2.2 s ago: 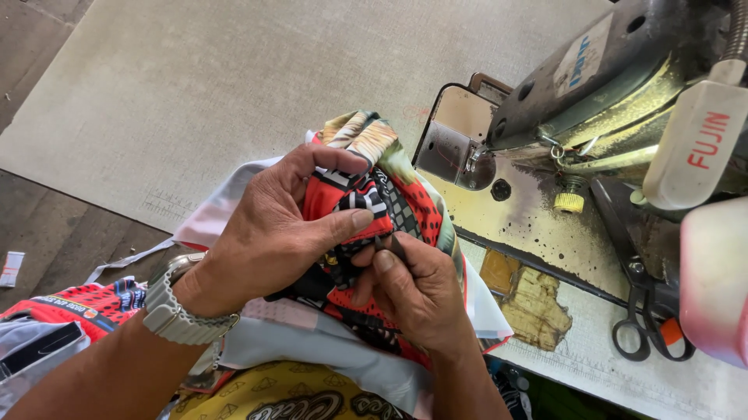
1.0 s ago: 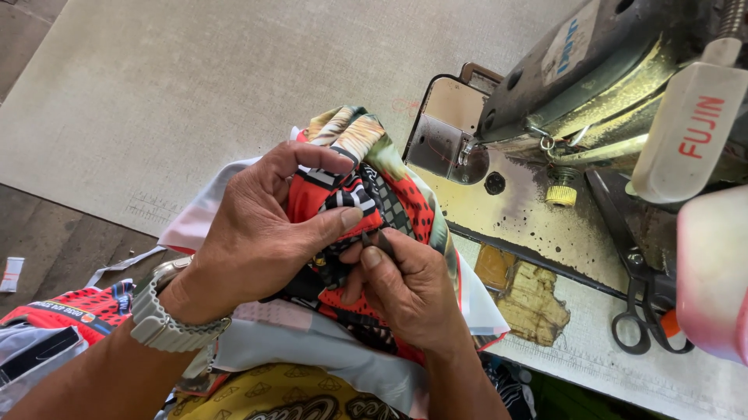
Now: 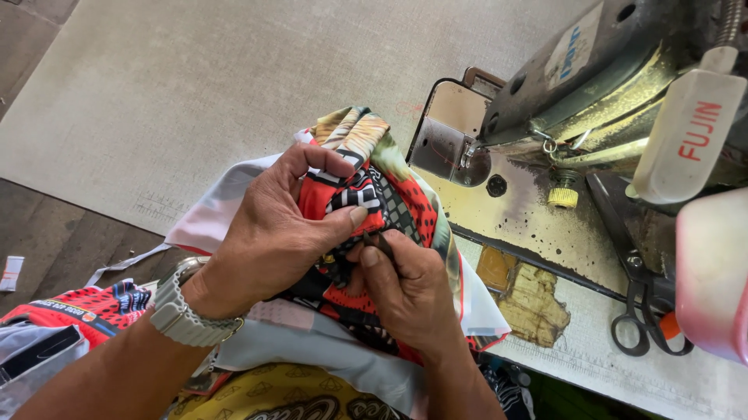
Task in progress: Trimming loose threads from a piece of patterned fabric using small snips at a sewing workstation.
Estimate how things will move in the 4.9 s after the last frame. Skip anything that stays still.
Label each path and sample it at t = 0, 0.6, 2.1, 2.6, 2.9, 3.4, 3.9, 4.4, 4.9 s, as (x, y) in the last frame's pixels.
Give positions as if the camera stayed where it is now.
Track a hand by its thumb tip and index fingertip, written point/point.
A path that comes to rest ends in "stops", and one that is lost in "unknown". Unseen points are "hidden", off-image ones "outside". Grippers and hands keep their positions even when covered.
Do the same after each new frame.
right hand: (367, 251)/(352, 263) (369, 245)/(356, 253) (372, 247)/(355, 256) (372, 246)/(354, 251) (371, 244)/(353, 249) (368, 244)/(349, 250) (367, 245)/(346, 252) (366, 244)/(345, 248) (365, 246)/(349, 254)

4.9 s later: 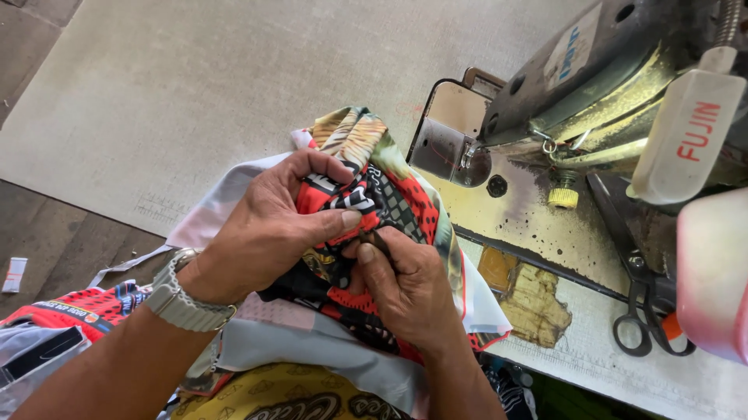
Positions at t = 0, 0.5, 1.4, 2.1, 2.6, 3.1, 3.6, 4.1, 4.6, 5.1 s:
red, black and white patterned fabric: (355, 237) (354, 236) (353, 237) (356, 233) (356, 232) (357, 232) (356, 232) (357, 234) (356, 238) (354, 252)
small dark thread snips: (374, 240) (383, 241) (376, 239) (377, 236) (377, 235) (377, 235) (377, 237) (380, 236) (419, 247) (421, 238)
left hand: (358, 214)/(350, 184) (352, 210)/(349, 178) (356, 205)/(348, 167) (359, 206)/(349, 172) (358, 204)/(347, 168) (359, 206)/(348, 170) (359, 204)/(349, 175) (358, 204)/(349, 174) (358, 210)/(356, 174) (364, 229)/(359, 195)
right hand: (363, 247)/(347, 255) (369, 248)/(351, 256) (365, 246)/(349, 254) (365, 242)/(349, 255) (366, 242)/(348, 254) (367, 243)/(349, 252) (367, 245)/(350, 255) (369, 243)/(351, 254) (391, 242)/(395, 233) (390, 232)/(396, 248)

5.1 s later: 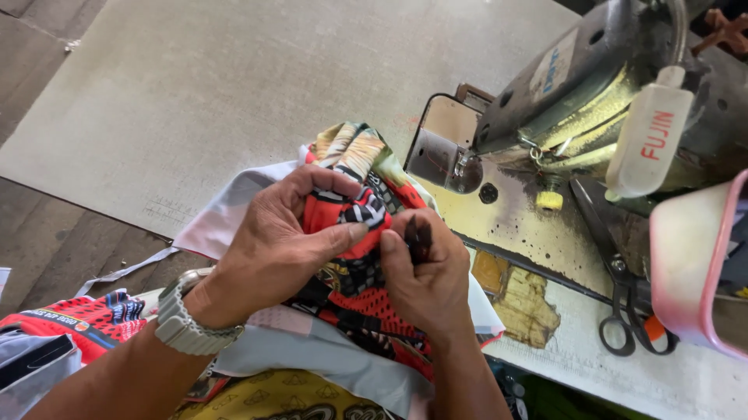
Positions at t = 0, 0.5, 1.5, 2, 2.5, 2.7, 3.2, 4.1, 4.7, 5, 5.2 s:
small dark thread snips: (417, 237) (431, 232) (398, 248) (395, 251) (389, 248) (389, 251) (389, 249) (388, 251) (397, 245) (422, 249) (424, 254)
left hand: (364, 228)/(359, 197) (362, 212)/(354, 173) (382, 229)/(384, 165) (380, 232)/(388, 173) (371, 231)/(381, 183) (377, 231)/(377, 186) (377, 230)/(375, 188) (379, 226)/(376, 193) (374, 227)/(373, 193) (376, 221)/(374, 194) (382, 229)/(381, 201)
right hand: (388, 231)/(393, 247) (401, 236)/(403, 251) (391, 255)/(370, 267) (388, 259)/(369, 268) (381, 256)/(366, 269) (380, 257)/(367, 273) (380, 257)/(363, 268) (379, 256)/(367, 274) (387, 250)/(371, 264) (402, 251)/(393, 245) (394, 250)/(403, 231)

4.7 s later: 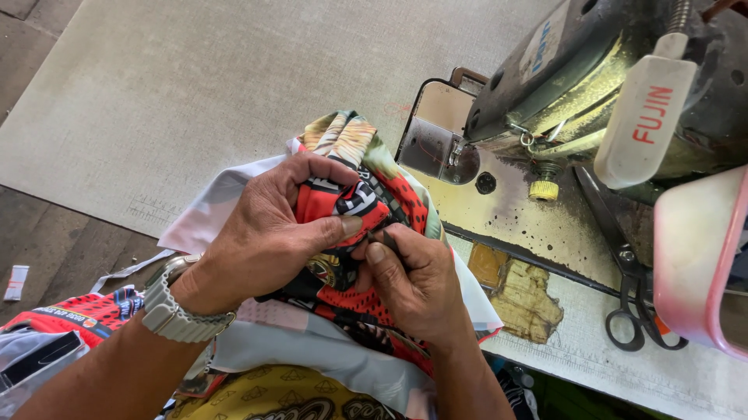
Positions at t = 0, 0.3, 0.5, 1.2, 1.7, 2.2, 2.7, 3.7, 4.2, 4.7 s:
red, black and white patterned fabric: (347, 245) (348, 243) (349, 249) (346, 253) (353, 263) (350, 249) (345, 260) stops
small dark thread snips: (383, 240) (408, 245) (410, 250) (427, 246) (417, 251) (445, 236) (388, 261) (376, 257) stops
left hand: (357, 222)/(356, 187) (359, 216)/(357, 188) (364, 224)/(363, 194) (366, 228)/(363, 201) (371, 233)/(372, 207) (358, 228)/(355, 199) (365, 234)/(361, 203) (362, 230)/(359, 201) (360, 231)/(350, 205) (357, 225)/(341, 204)
right hand: (372, 246)/(357, 260) (387, 247)/(379, 241) (378, 247)/(388, 226) (386, 257)/(399, 239) (392, 245)/(400, 254) (410, 240)/(412, 253) (376, 269)/(355, 283) (366, 265)/(349, 280) stops

